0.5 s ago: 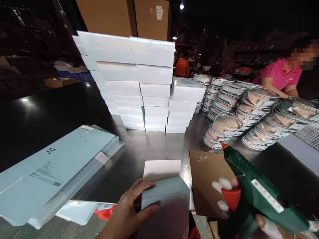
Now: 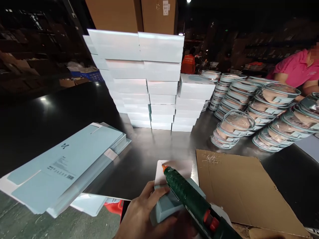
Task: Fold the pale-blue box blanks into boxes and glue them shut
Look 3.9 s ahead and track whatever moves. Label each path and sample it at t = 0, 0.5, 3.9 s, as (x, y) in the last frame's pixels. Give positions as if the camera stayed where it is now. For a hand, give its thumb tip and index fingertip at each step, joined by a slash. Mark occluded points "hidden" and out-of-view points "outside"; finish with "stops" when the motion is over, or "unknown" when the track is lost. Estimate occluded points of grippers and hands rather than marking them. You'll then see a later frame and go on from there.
green hot glue gun: (253, 199) (240, 199) (225, 180)
pale-blue box: (172, 202) (169, 205) (170, 177)
left hand: (166, 213)/(169, 190) (153, 213)/(154, 189) (145, 172)/(153, 166)

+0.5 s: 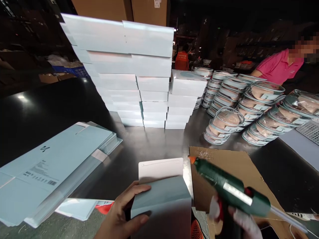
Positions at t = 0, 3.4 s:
green hot glue gun: (229, 191) (213, 175)
pale-blue box: (162, 202) (161, 175)
left hand: (145, 212)/(146, 188) (135, 171)/(144, 165)
right hand: (225, 199)/(214, 193) (193, 173)/(201, 152)

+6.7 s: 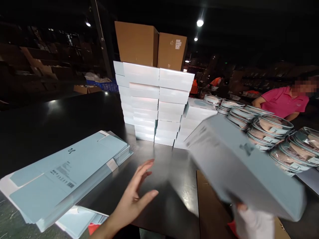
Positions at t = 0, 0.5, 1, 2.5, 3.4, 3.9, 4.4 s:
green hot glue gun: (226, 202) (226, 202) (226, 202) (226, 202) (262, 232) (252, 231) (243, 231)
pale-blue box: (242, 166) (202, 98) (204, 101) stops
pale-blue box: (67, 166) (67, 166) (62, 156) (176, 190) (170, 234) (167, 234) outside
left hand: (154, 188)/(153, 165) (99, 149)/(97, 143) (83, 134)/(68, 137) (154, 175)/(158, 167) outside/(158, 212) outside/(171, 216) outside/(155, 215)
right hand: (235, 190)/(245, 172) (204, 98)/(210, 87) (197, 200)/(192, 186) (199, 190)/(216, 170) outside/(235, 229) unknown

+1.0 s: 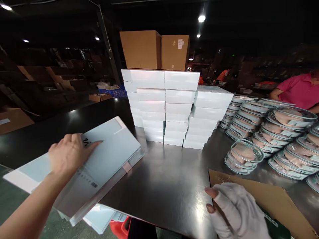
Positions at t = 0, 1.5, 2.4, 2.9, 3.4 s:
green hot glue gun: (273, 224) (273, 224) outside (277, 238) (266, 238)
pale-blue box: (85, 159) (190, 190) (186, 235) (184, 234) outside
left hand: (100, 139)/(88, 142) (166, 176)/(170, 168) outside/(172, 212) outside/(186, 217) outside/(169, 215)
right hand: (211, 202)/(205, 187) (213, 191)/(230, 170) outside/(257, 234) unknown

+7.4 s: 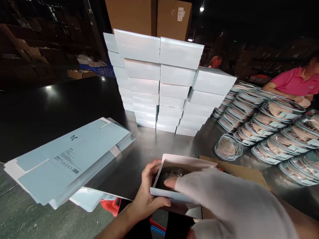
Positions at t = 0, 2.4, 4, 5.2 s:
green hot glue gun: hidden (241, 196) (251, 199) (251, 199)
pale-blue box: (177, 189) (183, 177) (184, 177) (226, 62)
left hand: (168, 203)/(155, 161) (179, 181)/(180, 163) (159, 166)/(161, 156) (86, 128)/(63, 137)
right hand: (199, 229)/(197, 189) (230, 200)/(216, 201) (208, 198)/(214, 174) unknown

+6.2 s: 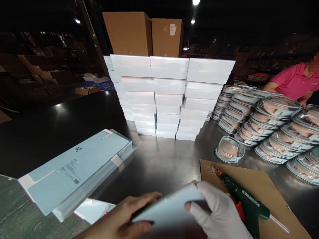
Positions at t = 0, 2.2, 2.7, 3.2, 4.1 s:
pale-blue box: (169, 212) (170, 216) (172, 217) (175, 223) (167, 197)
left hand: (148, 222)/(158, 192) (168, 231)/(172, 200) (159, 226)/(159, 198) outside/(159, 210) (127, 181)/(130, 177)

